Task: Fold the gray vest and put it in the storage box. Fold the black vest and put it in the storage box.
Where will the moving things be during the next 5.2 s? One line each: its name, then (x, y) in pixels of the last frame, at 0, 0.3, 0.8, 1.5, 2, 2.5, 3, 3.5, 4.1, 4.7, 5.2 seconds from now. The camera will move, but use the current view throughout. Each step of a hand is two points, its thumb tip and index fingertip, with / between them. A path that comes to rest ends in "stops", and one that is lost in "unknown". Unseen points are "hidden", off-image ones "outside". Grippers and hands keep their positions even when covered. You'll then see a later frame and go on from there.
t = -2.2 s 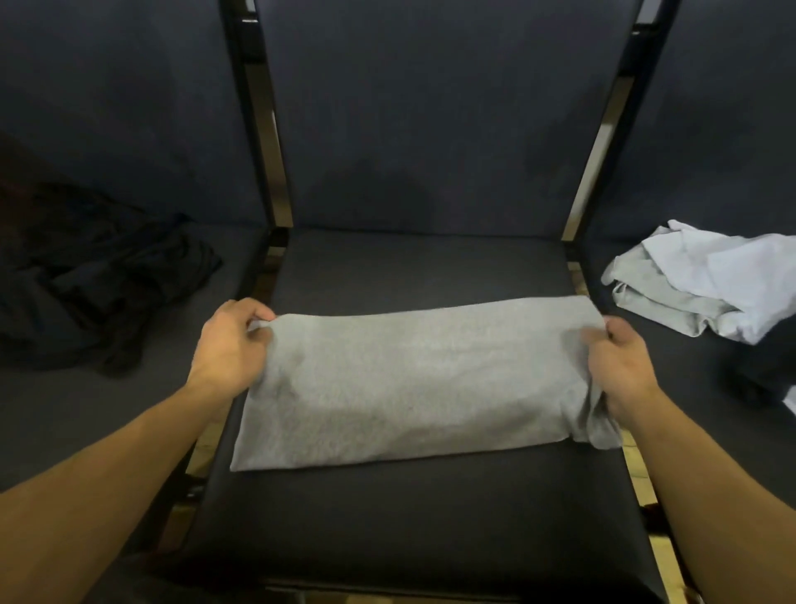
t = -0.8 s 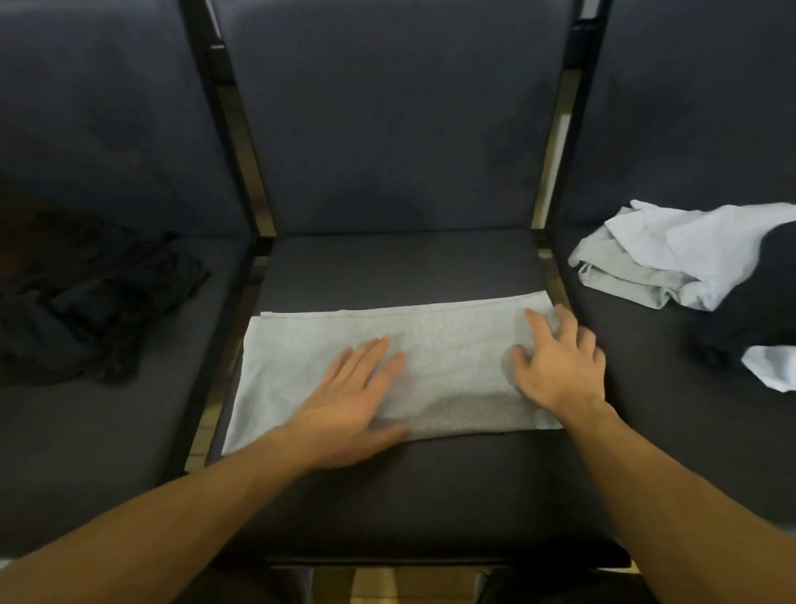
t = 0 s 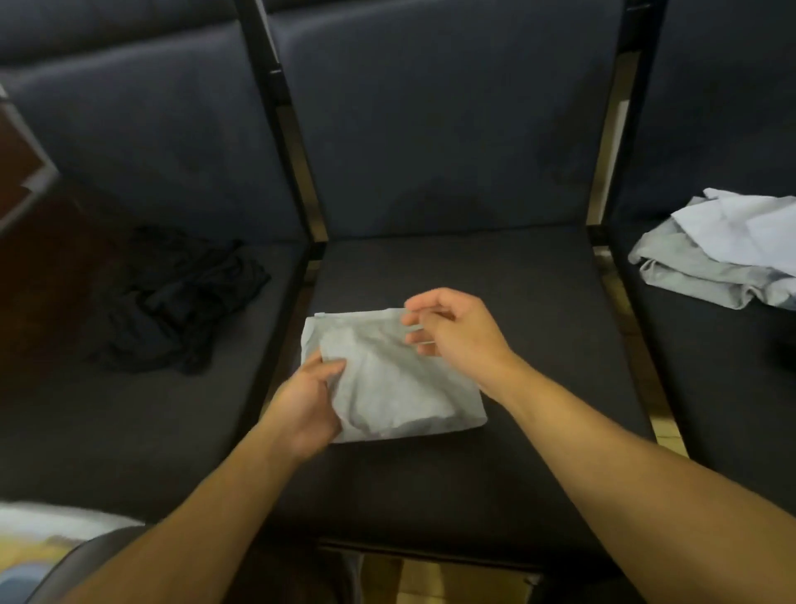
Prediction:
gray vest: (391, 377) (386, 378) (370, 373) (374, 376) (375, 378) (288, 386) outside outside outside outside outside
left hand: (355, 362)/(360, 338) (381, 380)/(378, 361) (340, 402)/(308, 348) (360, 378)/(368, 350) (304, 343)/(281, 328) (135, 369)/(185, 366) outside outside outside outside outside
right hand: (422, 313)/(405, 304) (426, 372)/(404, 366) (395, 398)/(385, 353) (402, 406)/(390, 353) (413, 358)/(453, 326) (259, 351)/(280, 295) outside outside outside outside outside

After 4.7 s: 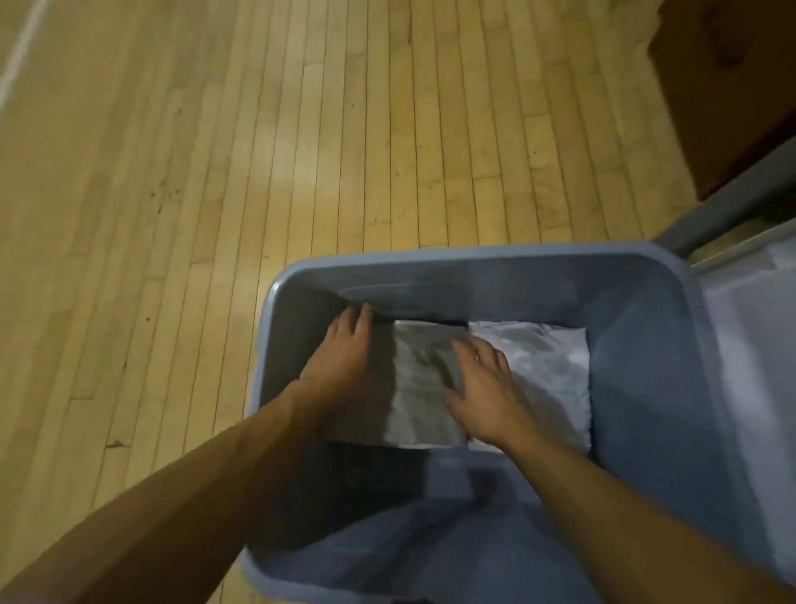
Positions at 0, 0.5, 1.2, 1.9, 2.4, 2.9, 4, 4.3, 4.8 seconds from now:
left hand: (370, 362)/(365, 298) outside unknown

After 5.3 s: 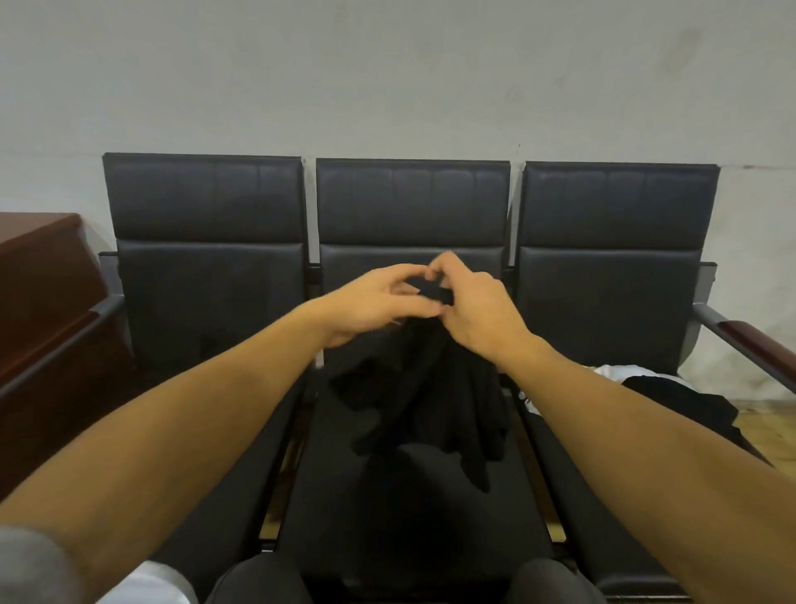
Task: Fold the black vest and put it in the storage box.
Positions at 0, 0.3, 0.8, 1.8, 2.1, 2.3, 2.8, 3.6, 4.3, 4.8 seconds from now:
black vest: (429, 386) (457, 416) (432, 390) (416, 410) (406, 404) (400, 400) (402, 409) (423, 428) (425, 507) (427, 280)
left hand: (433, 318)/(432, 285) (427, 293)/(431, 306) (378, 304)/(390, 290) (393, 319)/(397, 316) (348, 288)/(346, 289) (341, 294)/(344, 286) (327, 295)/(334, 277) (348, 401)/(357, 402) (338, 443)/(348, 455) (328, 170)/(336, 164)
right hand: (435, 305)/(431, 280) (427, 321)/(439, 299) (473, 353)/(476, 348) (436, 349)/(419, 308) (487, 347)/(466, 344) (484, 339)/(459, 337) (478, 350)/(472, 335) (470, 313)/(476, 289) (478, 422)/(469, 436) (540, 165)/(529, 169)

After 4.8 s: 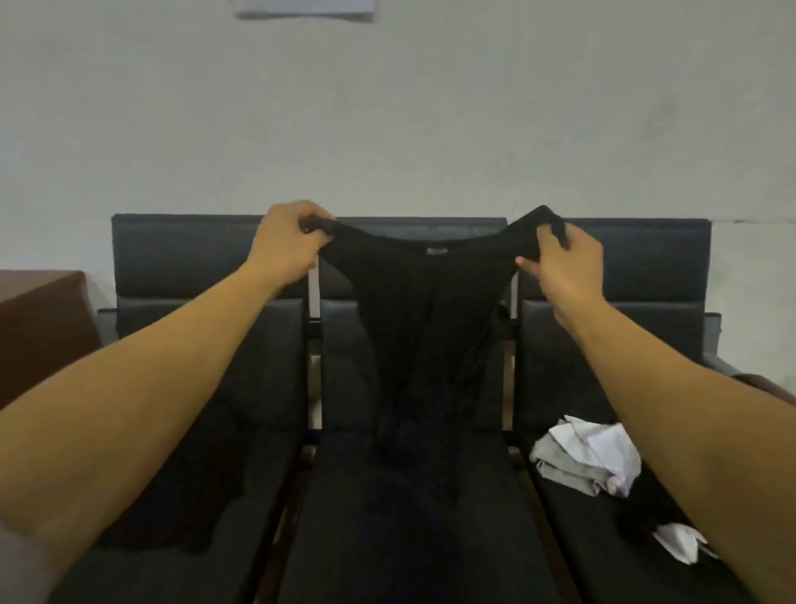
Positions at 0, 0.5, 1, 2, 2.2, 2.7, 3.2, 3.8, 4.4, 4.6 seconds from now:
black vest: (429, 342) (418, 559) (429, 548) (423, 567) (420, 542) (428, 548) (426, 553) (425, 548) stops
left hand: (327, 234)/(335, 228) outside (400, 547)/(395, 548) (370, 517)/(369, 508) (376, 501)/(354, 470) (372, 552)/(376, 535) (357, 579)/(358, 541) (298, 601)/outside outside outside
right hand: (539, 228)/(528, 231) outside (475, 537)/(463, 530) (457, 519)/(451, 506) (454, 499)/(458, 473) (459, 518)/(462, 500) (458, 586)/(461, 526) (460, 577)/(466, 521) (467, 583)/(471, 517) (468, 583)/(469, 519)

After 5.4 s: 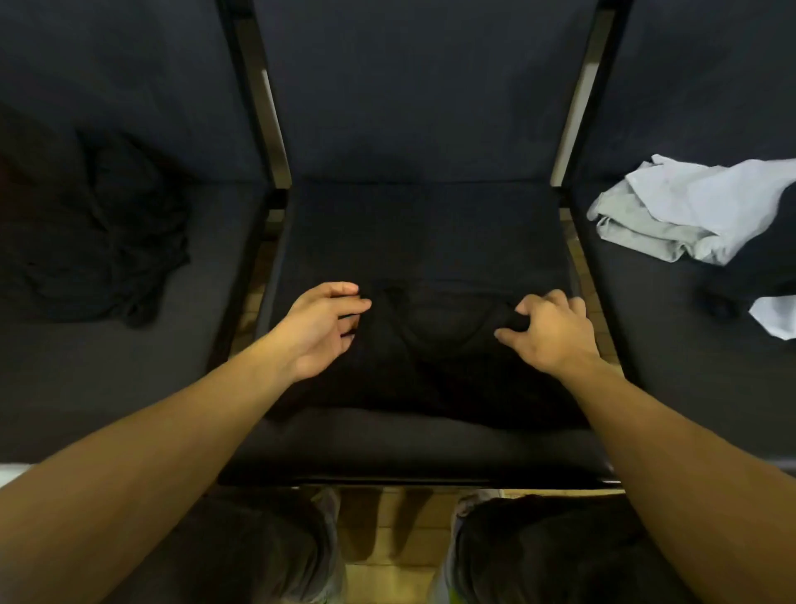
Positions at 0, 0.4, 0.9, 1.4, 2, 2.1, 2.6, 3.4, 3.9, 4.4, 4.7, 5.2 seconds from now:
black vest: (429, 318) (433, 318) (431, 290) (433, 294) (443, 295) (459, 294) (429, 319) (435, 316) (435, 304) (439, 299) (438, 298) (429, 300)
left hand: (370, 308)/(366, 291) (372, 281)/(384, 247) (356, 337)/(338, 314) (293, 400)/(304, 373) (313, 333)/(309, 327) (371, 285)/(373, 277) (366, 396)/(382, 327) (313, 301)/(315, 294) (342, 229)/(342, 228) (337, 276)/(315, 274) (329, 307)/(324, 310) (339, 320)/(332, 286)
right hand: (498, 330)/(517, 311) (496, 277)/(487, 268) (455, 329)/(455, 291) (457, 360)/(467, 306) (344, 385)/(361, 331) (344, 375)/(375, 331) (493, 361)/(489, 360) (532, 299)/(521, 291) (531, 245)/(540, 261) (523, 285)/(549, 241) (480, 318)/(488, 282) (479, 318)/(474, 281)

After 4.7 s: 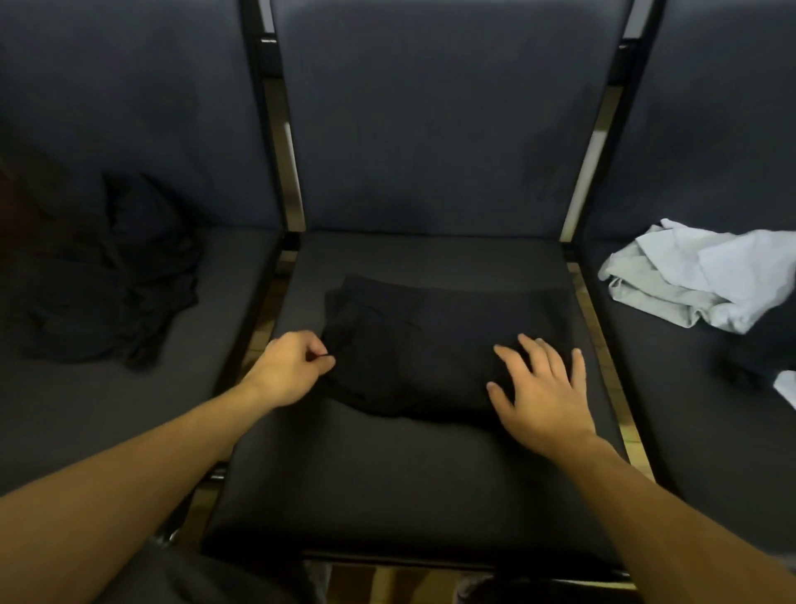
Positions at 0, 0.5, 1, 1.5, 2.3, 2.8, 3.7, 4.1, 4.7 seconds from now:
black vest: (445, 351) (436, 353) (433, 360) (449, 356) (449, 356) (407, 338) (384, 401) (382, 394) (380, 392)
left hand: (334, 357)/(328, 361) (343, 374)/(338, 337) (330, 316)/(317, 306) (421, 331)/(404, 298) (523, 443)/(506, 366) (462, 333)/(432, 303) (322, 378)/(332, 385) (317, 377)/(294, 344) (349, 413)/(288, 353)
right hand: (490, 377)/(498, 339) (488, 377)/(484, 337) (500, 379)/(475, 342) (477, 377)/(474, 331) (531, 367)/(560, 328) (474, 268)/(490, 240) (422, 349)/(440, 338) (409, 360)/(447, 339) (430, 346)/(461, 332)

